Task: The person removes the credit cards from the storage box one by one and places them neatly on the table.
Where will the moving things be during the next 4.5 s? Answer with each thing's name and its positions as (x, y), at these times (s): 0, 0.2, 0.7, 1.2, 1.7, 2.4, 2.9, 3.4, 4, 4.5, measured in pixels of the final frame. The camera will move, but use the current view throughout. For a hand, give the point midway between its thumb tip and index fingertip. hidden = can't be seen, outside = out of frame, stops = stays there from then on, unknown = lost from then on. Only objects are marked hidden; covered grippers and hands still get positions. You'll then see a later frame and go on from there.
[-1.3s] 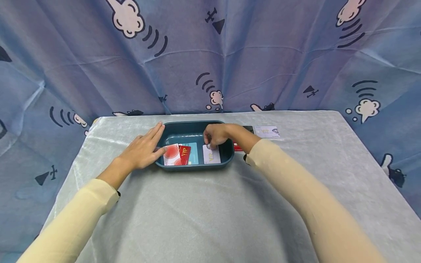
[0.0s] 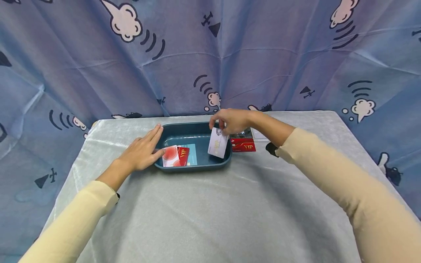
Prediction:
white VIP card: (218, 142) (224, 134) (242, 121) (262, 125) (270, 135) (270, 144) (269, 145) (265, 144) stops
right hand: (224, 132) (233, 124) (255, 115) (273, 119) (282, 130) (283, 140) (281, 142) (276, 136) (240, 123) (221, 123)

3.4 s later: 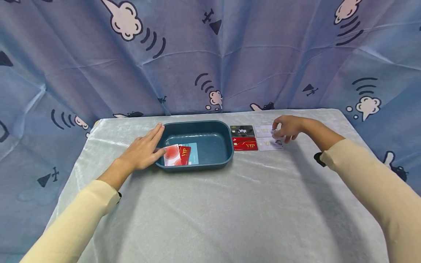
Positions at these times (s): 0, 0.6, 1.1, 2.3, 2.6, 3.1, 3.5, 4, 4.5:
right hand: (278, 135) (242, 122) (223, 121) (194, 136) (187, 139) (179, 142) (179, 144) stops

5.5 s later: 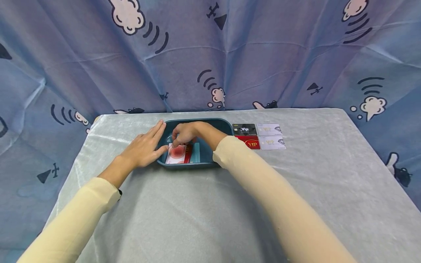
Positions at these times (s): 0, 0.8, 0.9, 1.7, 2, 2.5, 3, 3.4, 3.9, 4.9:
white card with red circles: (176, 153) (179, 151) (179, 151) (191, 151) (201, 147) (219, 133) (235, 129) (248, 129) (258, 140) (252, 155)
right hand: (180, 145) (186, 142) (187, 142) (202, 143) (212, 138) (234, 126) (251, 122) (264, 122) (274, 134) (268, 151)

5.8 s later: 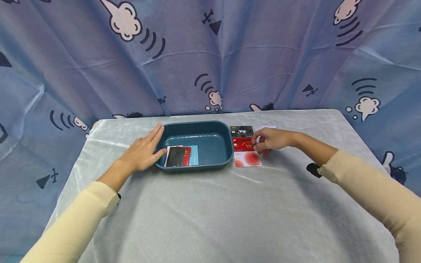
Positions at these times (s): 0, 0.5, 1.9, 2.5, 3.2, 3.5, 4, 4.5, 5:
right hand: (260, 148) (239, 123) (190, 140) (185, 146) (182, 146) (182, 145) (187, 146) (196, 144) (196, 144)

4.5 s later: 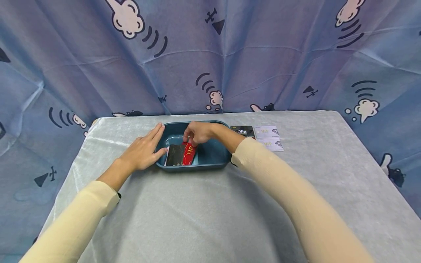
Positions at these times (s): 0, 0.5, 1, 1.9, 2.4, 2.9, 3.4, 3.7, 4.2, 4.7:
red VIP card: (189, 154) (189, 153) (193, 153) (211, 138) (226, 130) (247, 126) (262, 135) (268, 144) (273, 152) (277, 155)
right hand: (196, 144) (197, 143) (202, 141) (222, 126) (241, 122) (262, 120) (276, 130) (281, 139) (287, 147) (291, 151)

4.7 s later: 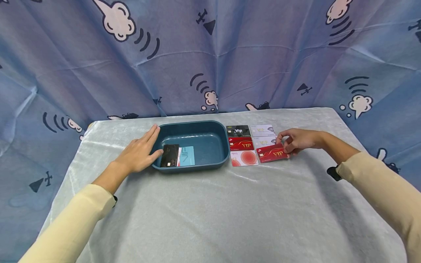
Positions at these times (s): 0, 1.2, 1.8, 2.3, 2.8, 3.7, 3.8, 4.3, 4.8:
right hand: (286, 149) (283, 147) (252, 127) (226, 124) (218, 125) (194, 136) (192, 137) (189, 142) (189, 145)

